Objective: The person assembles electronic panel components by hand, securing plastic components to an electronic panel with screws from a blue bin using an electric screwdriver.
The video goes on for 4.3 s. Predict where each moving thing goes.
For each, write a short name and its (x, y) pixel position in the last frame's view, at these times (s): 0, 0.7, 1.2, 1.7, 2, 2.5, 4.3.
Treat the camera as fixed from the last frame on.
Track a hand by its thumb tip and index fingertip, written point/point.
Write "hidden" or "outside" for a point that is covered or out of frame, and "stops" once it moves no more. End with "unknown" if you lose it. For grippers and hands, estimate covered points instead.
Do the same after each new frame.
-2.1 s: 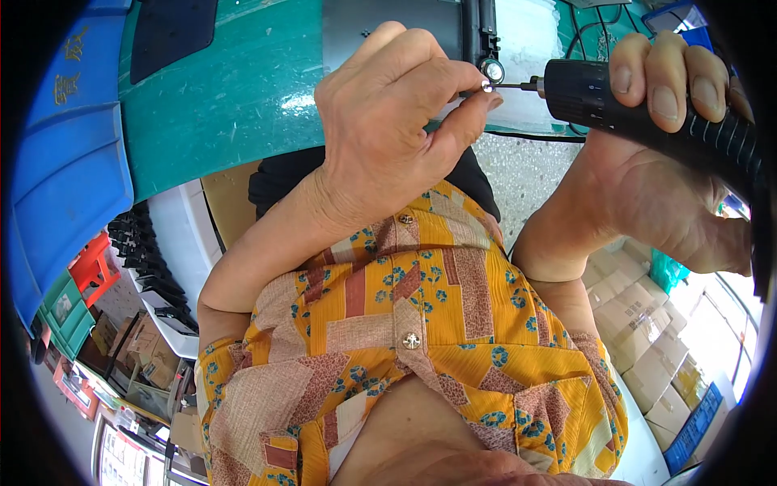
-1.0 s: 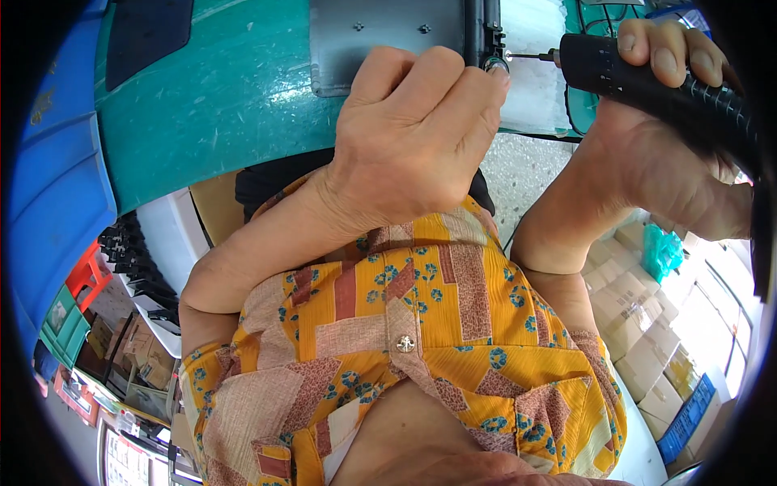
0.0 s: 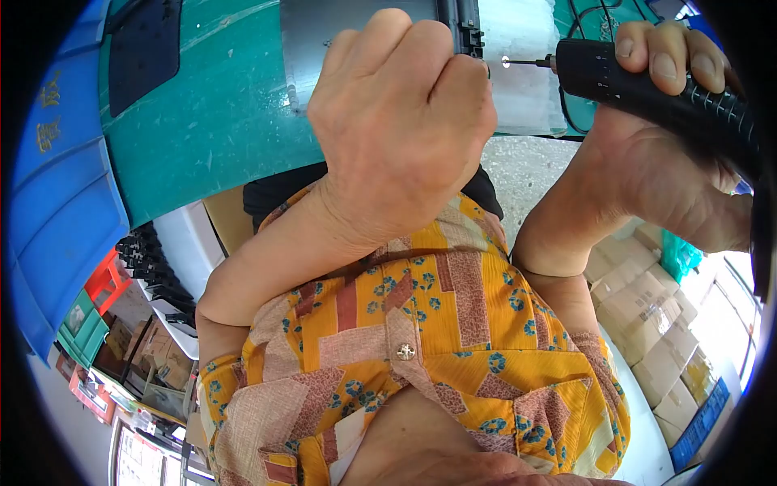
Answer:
black electric screwdriver: hidden hidden hidden (670, 87) (714, 107) hidden (704, 157)
small silver screw: hidden hidden hidden (489, 53) (473, 45) hidden hidden
left hand: (456, 78)/(480, 70) (450, 113)/(490, 84) (450, 106)/(484, 84) (471, 126)/(505, 82) (481, 135)/(502, 90) (493, 119)/(494, 104) (452, 66)/(492, 46)

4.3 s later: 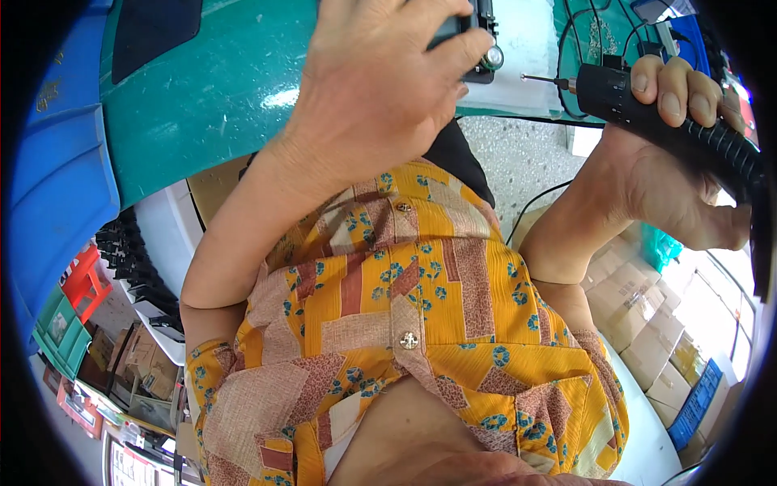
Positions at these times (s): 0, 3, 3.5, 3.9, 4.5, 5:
black electric screwdriver: (680, 126) hidden hidden hidden hidden (669, 145)
small silver screw: (523, 77) (502, 96) hidden hidden hidden hidden
left hand: (459, 49)/(501, 31) (470, 95)/(489, 82) (466, 78)/(486, 62) (468, 69)/(485, 57) (478, 65)/(499, 52) (509, 51)/(520, 38)

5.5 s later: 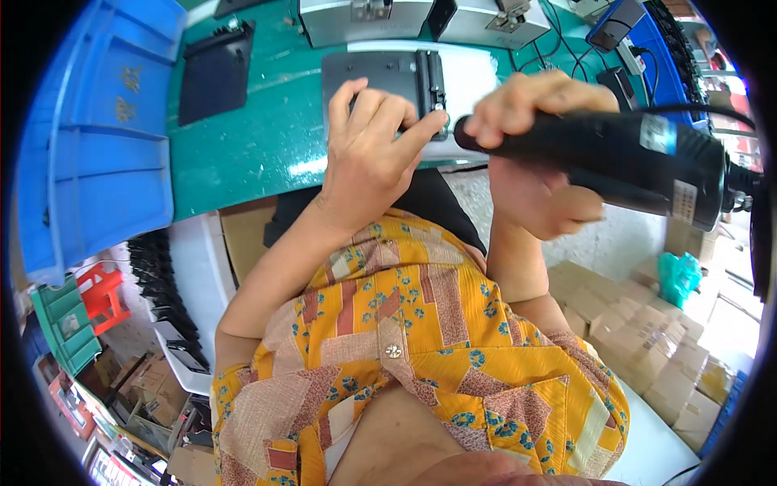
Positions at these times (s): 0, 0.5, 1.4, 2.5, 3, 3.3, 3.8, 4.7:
black electric screwdriver: (607, 152) (542, 101) (543, 117) (562, 125) (555, 129) (552, 130) (549, 138) (541, 141)
small copper-coloured metal clip: hidden (326, 138) (354, 139) (365, 133) (369, 133) (360, 132) (354, 136) (350, 135)
left hand: (413, 138)/(439, 117) (333, 151)/(330, 105) (335, 149)/(339, 131) (347, 142)/(346, 135) (354, 137)/(353, 136) (368, 119)/(356, 126) (340, 149)/(338, 126) (341, 131)/(344, 132)
right hand: (612, 270)/(577, 116) (530, 142)/(494, 71) (633, 197)/(541, 82) (638, 189)/(567, 84) (639, 211)/(564, 96) (630, 211)/(559, 99) (647, 228)/(567, 104) (647, 170)/(591, 98)

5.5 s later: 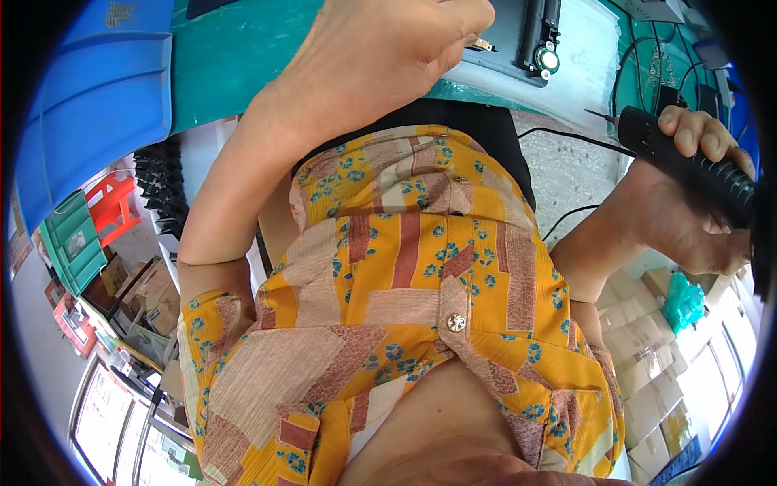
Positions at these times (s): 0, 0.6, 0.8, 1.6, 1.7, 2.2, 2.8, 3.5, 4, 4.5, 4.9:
black electric screwdriver: (696, 168) (711, 178) (707, 171) (730, 201) hidden (749, 210) (703, 176) (737, 172) hidden hidden hidden
small copper-coloured metal clip: (482, 45) (490, 48) (494, 49) (519, 57) (505, 60) (486, 62) (503, 57) (489, 58) stops
left hand: (462, 31)/(461, 30) (469, 37)/(472, 34) (465, 40)/(469, 35) (496, 46)/(500, 40) (476, 47)/(479, 43) (461, 53)/(469, 50) (475, 48)/(474, 44) (461, 49)/(479, 42) stops

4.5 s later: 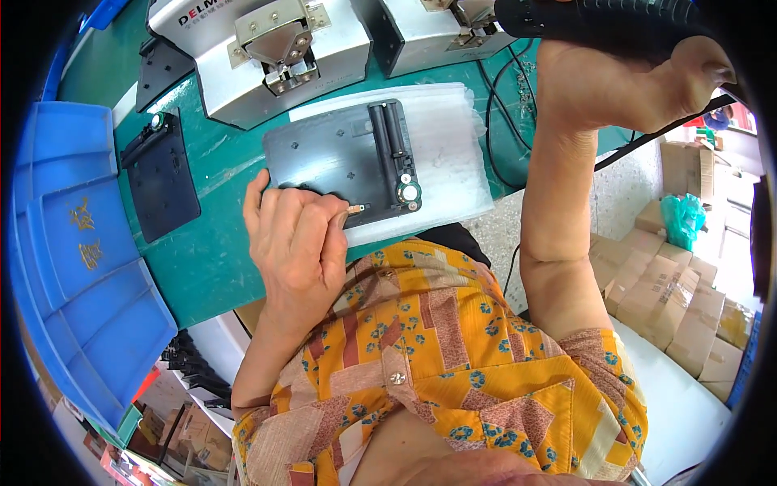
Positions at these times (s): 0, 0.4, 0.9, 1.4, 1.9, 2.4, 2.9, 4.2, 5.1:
black electric screwdriver: (613, 22) (569, 20) (501, 188) (405, 237) (430, 215) (455, 195) (466, 195) (487, 214) (628, 34)
left hand: (331, 216)/(337, 209) (332, 215)/(338, 209) (339, 204)/(342, 199) (340, 215)/(337, 210) (341, 217)/(341, 206) (340, 217)/(339, 206) (342, 217)/(339, 210) (347, 201)/(340, 201) (341, 218)/(338, 211)

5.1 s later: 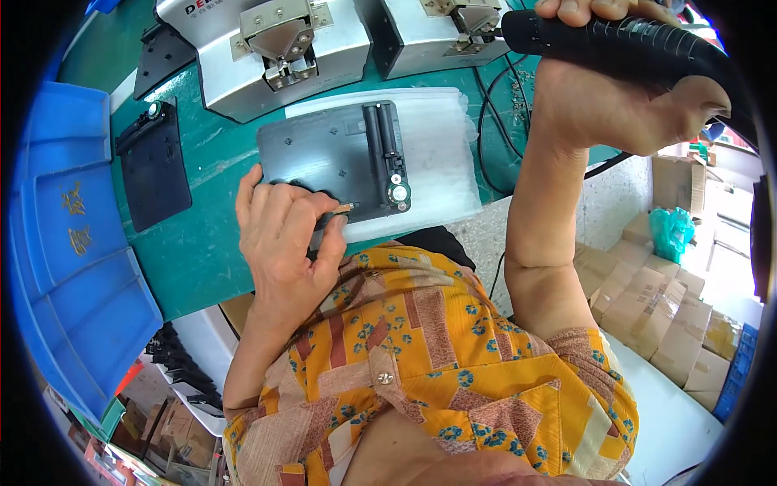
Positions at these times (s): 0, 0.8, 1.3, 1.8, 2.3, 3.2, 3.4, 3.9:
black electric screwdriver: (625, 49) (604, 23) (545, 148) (422, 182) (432, 175) (391, 244) (365, 247) (423, 241)
left hand: (330, 216)/(327, 209) (329, 214)/(328, 206) (335, 212)/(329, 200) (318, 241)/(316, 232) (324, 238)/(319, 234) (323, 244)/(316, 237) (322, 240)/(315, 233) (332, 222)/(323, 220)
right hand: (712, 179)/outside (707, 67)/outside (723, 232)/(589, 91) (649, 280)/(387, 179) (652, 280)/(410, 214) (547, 427)/(308, 262) (502, 447)/(258, 257) (557, 354)/(361, 210)

